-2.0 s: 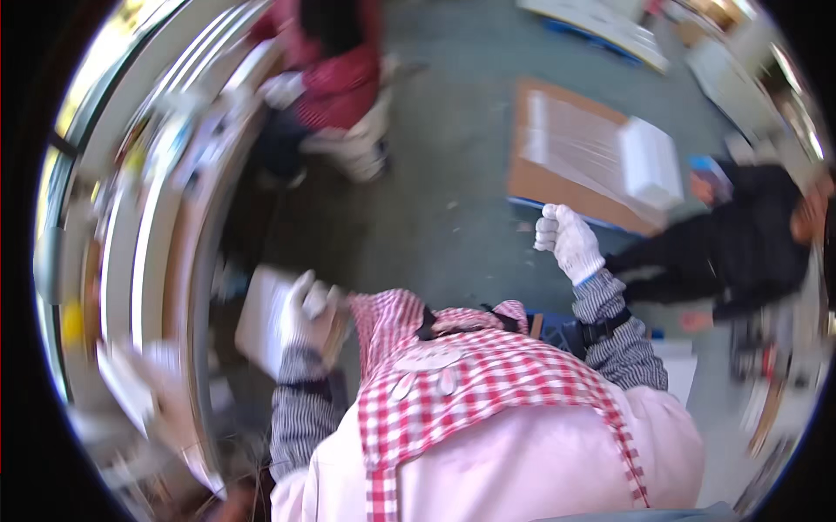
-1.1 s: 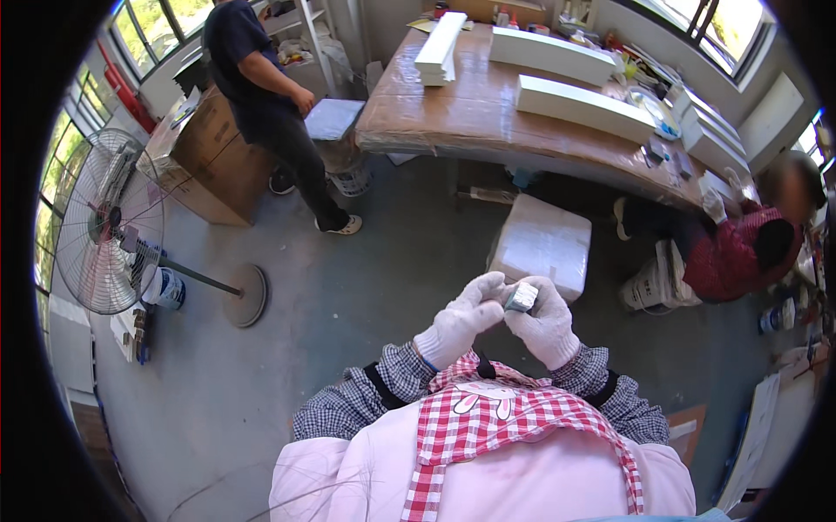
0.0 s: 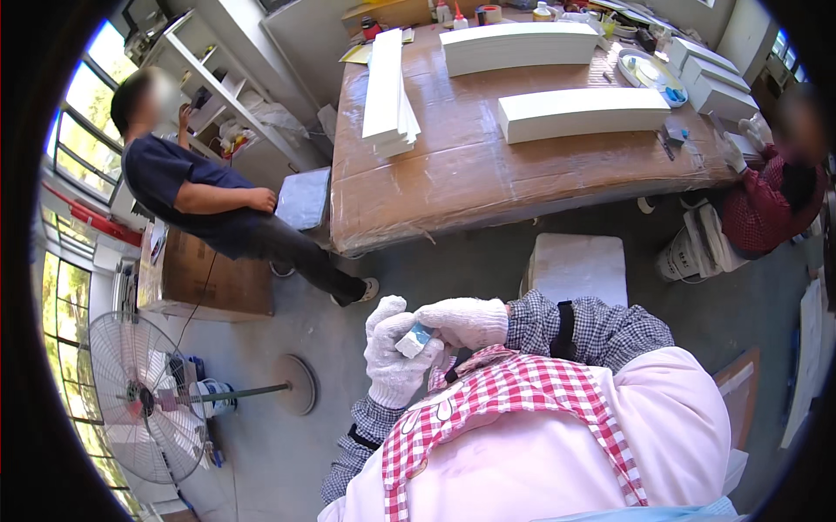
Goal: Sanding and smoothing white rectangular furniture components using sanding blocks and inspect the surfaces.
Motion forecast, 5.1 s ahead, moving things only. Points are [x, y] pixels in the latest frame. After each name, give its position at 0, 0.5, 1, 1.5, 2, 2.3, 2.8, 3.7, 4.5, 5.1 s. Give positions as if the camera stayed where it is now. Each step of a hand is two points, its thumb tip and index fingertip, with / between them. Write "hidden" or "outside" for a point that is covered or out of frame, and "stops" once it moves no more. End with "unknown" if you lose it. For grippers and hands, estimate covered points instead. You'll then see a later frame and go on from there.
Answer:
small blue block with white tip: [415, 341] [520, 202] [589, 181] [591, 179] [591, 180] [581, 184] [578, 177] [686, 164] [686, 182] [690, 170]
left hand: [437, 341]/[413, 318] [470, 231]/[464, 194] [451, 215]/[446, 191] [454, 204]/[452, 185] [451, 203]/[450, 186] [446, 209]/[445, 190] [442, 204]/[440, 190] [443, 211]/[420, 218] [489, 205]/[469, 210] [500, 194]/[482, 177]
right hand: [418, 319]/[406, 333] [538, 194]/[517, 200] [605, 176]/[585, 188] [607, 174]/[586, 188] [606, 174]/[587, 189] [597, 180]/[581, 195] [588, 169]/[579, 180] [691, 157]/[686, 166] [690, 168]/[686, 179] [695, 160]/[690, 171]

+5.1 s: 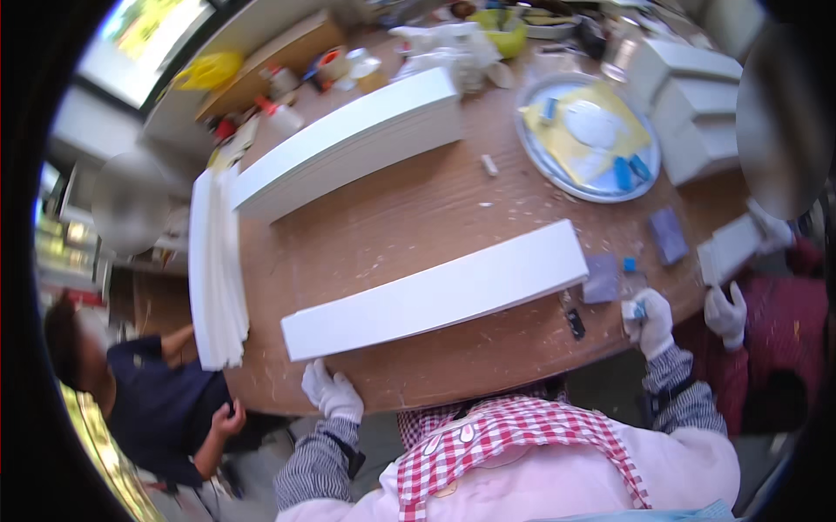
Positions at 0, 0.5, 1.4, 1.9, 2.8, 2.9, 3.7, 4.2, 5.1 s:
small blue block with white tip: [634, 311] [633, 289] [624, 291] [630, 291] [635, 296] [634, 297] [629, 306] [617, 284] [618, 284]
right hand: [649, 294]/[635, 310] [651, 288]/[636, 293] [640, 288]/[626, 294] [647, 290]/[636, 296] [654, 296]/[642, 293] [654, 297]/[642, 294] [647, 308]/[635, 300] [631, 286]/[625, 287] [630, 286]/[626, 287]

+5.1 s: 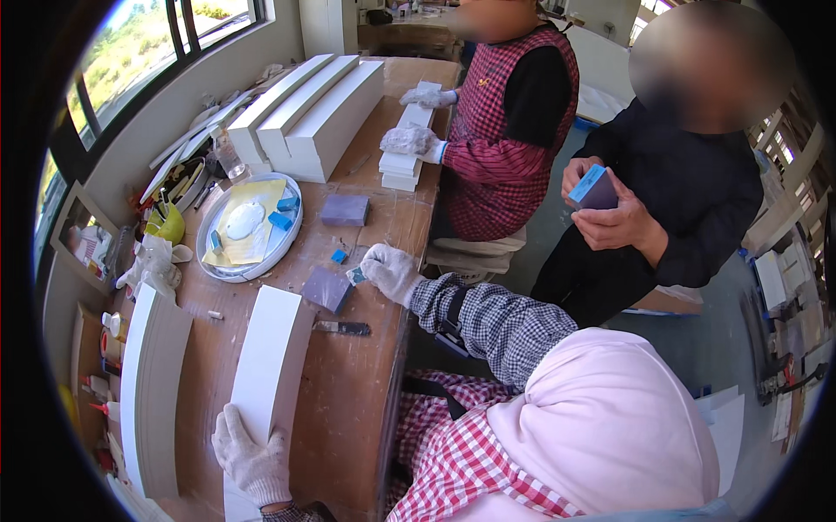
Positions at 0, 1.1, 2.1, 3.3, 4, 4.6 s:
small blue block with white tip: [357, 274] [358, 276] [338, 439] [353, 430] [356, 410] [332, 425]
left hand: [270, 436]/[225, 411] [271, 440]/[225, 418] [337, 463]/[335, 470] [407, 505]/[416, 492] [483, 516]/[481, 497] [539, 504]/[546, 499]
right hand: [362, 264]/[366, 268] [365, 265]/[367, 268] [339, 437]/[334, 431] [353, 425]/[347, 422] [348, 407]/[350, 404] [313, 405]/[333, 426]

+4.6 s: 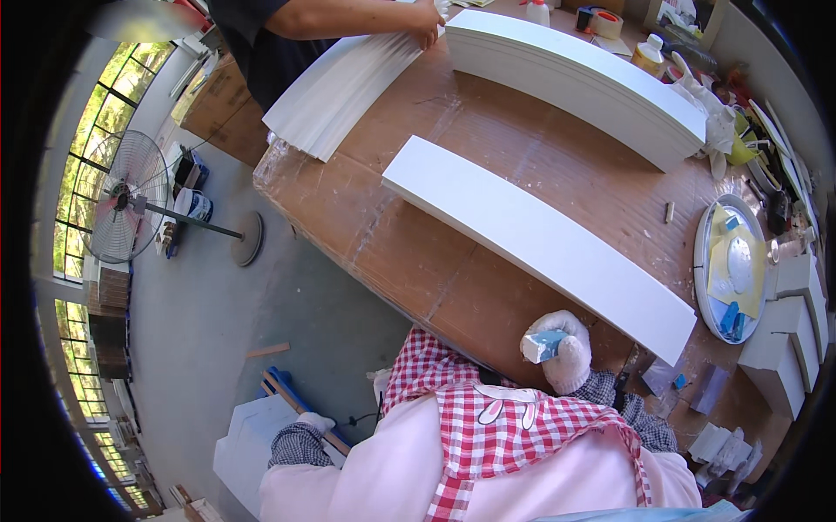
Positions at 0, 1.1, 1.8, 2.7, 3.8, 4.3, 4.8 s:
small blue block with white tip: [542, 345] [541, 355] [540, 351] [522, 330] [568, 219] [684, 238] [573, 197]
left hand: [346, 409]/[346, 415] [378, 363]/[390, 368] [376, 362]/[383, 373] [334, 63]/[364, 121] [520, 219]/[535, 176] [483, 200]/[496, 149] [512, 240]/[523, 179]
right hand: [574, 343]/[538, 334] [565, 353]/[534, 345] [561, 356]/[543, 341] [519, 340]/[527, 325] [600, 225]/[571, 208] [697, 255]/[688, 244] [601, 218]/[596, 204]

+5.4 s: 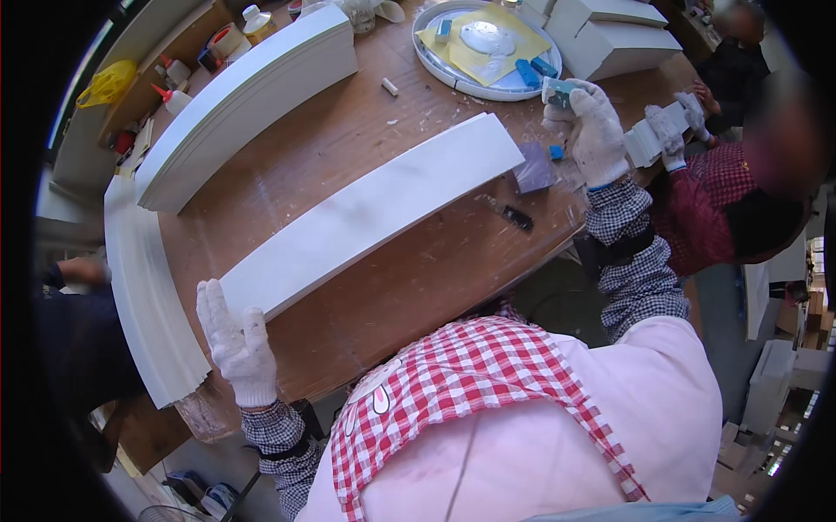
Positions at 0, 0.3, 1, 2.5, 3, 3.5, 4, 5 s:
small blue block with white tip: [559, 93] [520, 104] [556, 181] [399, 168] [398, 167] [357, 256] [221, 341] [225, 342]
purple sanding block: [533, 167] [533, 167] [533, 167] [533, 167] [533, 167] [533, 167] [538, 173] [369, 217]
long white board: [363, 217] [363, 217] [363, 217] [341, 242] [336, 245] [349, 229] [360, 229] [329, 252]
left hand: [244, 312]/[208, 289] [319, 274]/[280, 228] [330, 282]/[286, 225] [354, 277]/[294, 235] [295, 306]/[237, 284] [390, 302]/[299, 222] [231, 329]/[211, 321] [239, 321]/[220, 317]
right hand: [580, 92]/[569, 83] [530, 100]/[522, 78] [561, 182]/[549, 154] [419, 153]/[380, 136] [422, 151]/[380, 136] [380, 206]/[330, 228] [535, 182]/[554, 153] [398, 243]/[368, 204]

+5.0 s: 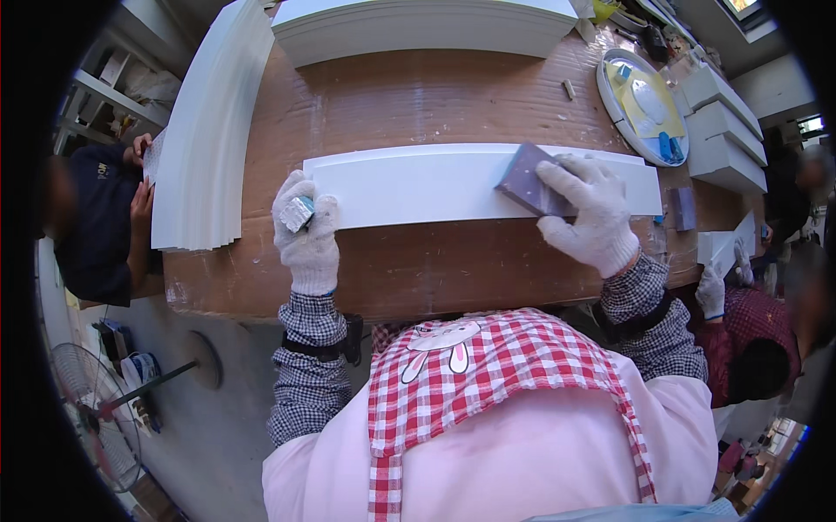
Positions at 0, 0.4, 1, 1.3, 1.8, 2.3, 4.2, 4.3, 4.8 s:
small blue block with white tip: [297, 213] [288, 214] [348, 176] [412, 162] [408, 159] [400, 154] [403, 154] [399, 154] [406, 152]
purple sanding block: [536, 180] [387, 209] [593, 177] [620, 183] [587, 201] [652, 170] [637, 214] stops
long white board: [483, 187] [501, 183] [518, 182] [523, 184] [542, 181] [555, 178] [571, 182] stops
left hand: [326, 200]/[308, 184] [319, 204]/[304, 186] [375, 179]/[364, 147] [427, 170]/[417, 148] [425, 168]/[413, 144] [416, 166]/[406, 142] [417, 164]/[413, 145] [417, 166]/[410, 147] [422, 162]/[417, 159]
right hand: [550, 215]/[546, 169] [428, 234]/[413, 191] [607, 226]/[623, 183] [626, 220]/[637, 190] [607, 235]/[612, 197] [672, 193]/[667, 173] [635, 244]/[654, 229] stops

